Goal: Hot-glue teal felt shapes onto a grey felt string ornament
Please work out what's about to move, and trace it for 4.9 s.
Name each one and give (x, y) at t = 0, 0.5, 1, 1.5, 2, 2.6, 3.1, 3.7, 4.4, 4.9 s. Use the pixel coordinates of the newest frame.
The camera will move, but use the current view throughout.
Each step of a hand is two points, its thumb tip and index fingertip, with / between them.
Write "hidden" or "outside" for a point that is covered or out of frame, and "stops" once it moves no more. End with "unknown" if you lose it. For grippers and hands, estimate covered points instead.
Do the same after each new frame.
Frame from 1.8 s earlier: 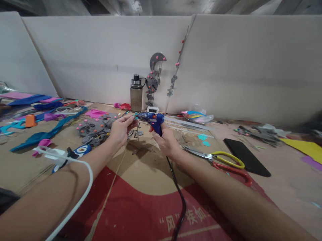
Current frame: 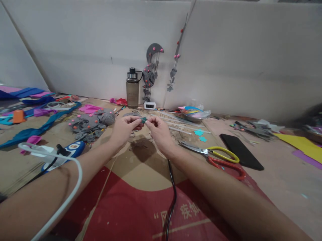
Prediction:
teal and grey felt piece on grey string: (144, 120) (145, 122) (144, 123) (144, 124) (145, 125) (144, 127) (144, 128) (146, 128) (145, 127) (145, 130)
left hand: (144, 119)/(143, 119) (145, 120)/(144, 122) (146, 121)/(145, 124) (146, 122)/(145, 124) (147, 122)/(147, 125) (145, 123)/(144, 126) (146, 124)/(145, 126) (147, 125)/(146, 126) (147, 123)/(147, 126) (142, 128)/(144, 128)
right hand: (147, 121)/(148, 123) (148, 120)/(148, 123) (148, 121)/(149, 124) (147, 122)/(148, 121) (149, 123)/(149, 124) (147, 125)/(147, 127) (147, 126)/(146, 128) (148, 125)/(148, 128) (149, 125)/(149, 128) (147, 128)/(147, 130)

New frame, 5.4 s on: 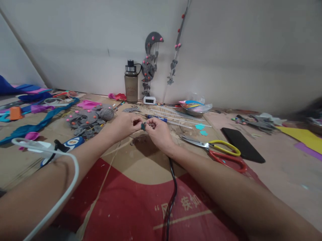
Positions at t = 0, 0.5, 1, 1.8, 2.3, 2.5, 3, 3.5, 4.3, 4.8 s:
teal and grey felt piece on grey string: (143, 126) (144, 125) (143, 126) (145, 124) (147, 121) (146, 121) (144, 122) (147, 119) (145, 117) (142, 115)
left hand: (140, 123)/(143, 126) (146, 121)/(143, 126) (144, 124)/(143, 126) (146, 119)/(145, 122) (148, 119)/(147, 118) (147, 118)/(145, 118) (145, 120)/(143, 120) (150, 120)/(147, 119) (146, 117)/(143, 117) (142, 115)/(141, 114)
right hand: (145, 124)/(145, 126) (147, 122)/(147, 125) (145, 123)/(146, 126) (147, 120)/(148, 123) (150, 117)/(150, 120) (148, 118)/(149, 119) (146, 120)/(147, 121) (150, 118)/(150, 120) (150, 115)/(149, 119) (164, 123)/(167, 130)

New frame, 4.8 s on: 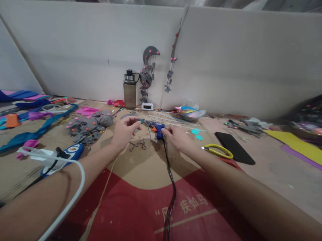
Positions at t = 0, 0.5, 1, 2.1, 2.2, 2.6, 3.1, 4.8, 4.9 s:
blue hot glue gun: (158, 128) (157, 125) (159, 112) (150, 118) (151, 119) (149, 121) (148, 123) hidden (161, 122)
teal and grey felt piece on grey string: (142, 121) (136, 118) (133, 116) (133, 117) (133, 117) (133, 118) (133, 117) (140, 121) (142, 122)
left hand: (142, 122)/(140, 120) (136, 118)/(135, 117) (131, 116)/(131, 115) (134, 115)/(132, 115) (135, 115)/(132, 115) (134, 115)/(132, 115) (134, 116)/(132, 115) (140, 121)/(138, 120) (141, 122)/(139, 121)
right hand: (163, 129)/(166, 135) (156, 132)/(159, 133) (156, 126)/(156, 116) (149, 128)/(148, 124) (149, 128)/(147, 124) (149, 130)/(147, 125) (148, 131)/(147, 120) unknown

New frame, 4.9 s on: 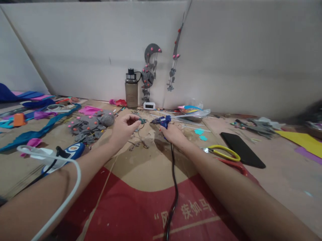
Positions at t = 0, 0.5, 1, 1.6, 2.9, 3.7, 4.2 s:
teal and grey felt piece on grey string: (143, 121) (144, 122) (146, 125) (147, 124) (148, 124) (147, 126) (148, 128)
left hand: (142, 121)/(140, 120) (143, 122)/(140, 121) (147, 123)/(147, 122) (146, 121)/(147, 123) (147, 121)/(147, 122) (148, 122)/(146, 125) (147, 121)/(147, 127)
right hand: (161, 126)/(166, 128) (151, 120)/(152, 123) (150, 125)/(150, 126) (145, 127)/(153, 121) (152, 123)/(152, 127) (150, 124)/(150, 124) (152, 124)/(151, 128)

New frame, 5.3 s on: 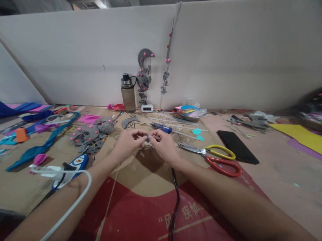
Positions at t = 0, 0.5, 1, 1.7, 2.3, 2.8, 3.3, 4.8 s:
blue hot glue gun: (163, 129) (163, 129) (163, 129) (163, 129) (163, 129) (163, 129) (163, 129) (166, 112)
teal and grey felt piece on grey string: (148, 139) (137, 130) (118, 120) (125, 126) (129, 129) (130, 130) (133, 131) (137, 120)
left hand: (148, 137)/(150, 136) (136, 128)/(135, 128) (119, 120)/(117, 120) (125, 125)/(123, 126) (130, 127)/(127, 128) (129, 130)/(129, 129) (132, 132)/(133, 131) (137, 120)/(135, 121)
right hand: (149, 136)/(149, 138) (146, 138)/(144, 142) (152, 124)/(149, 127) (122, 189)/(124, 184) (120, 190)/(125, 181) (121, 190)/(125, 181) (122, 184)/(125, 174) (166, 125)/(169, 116)

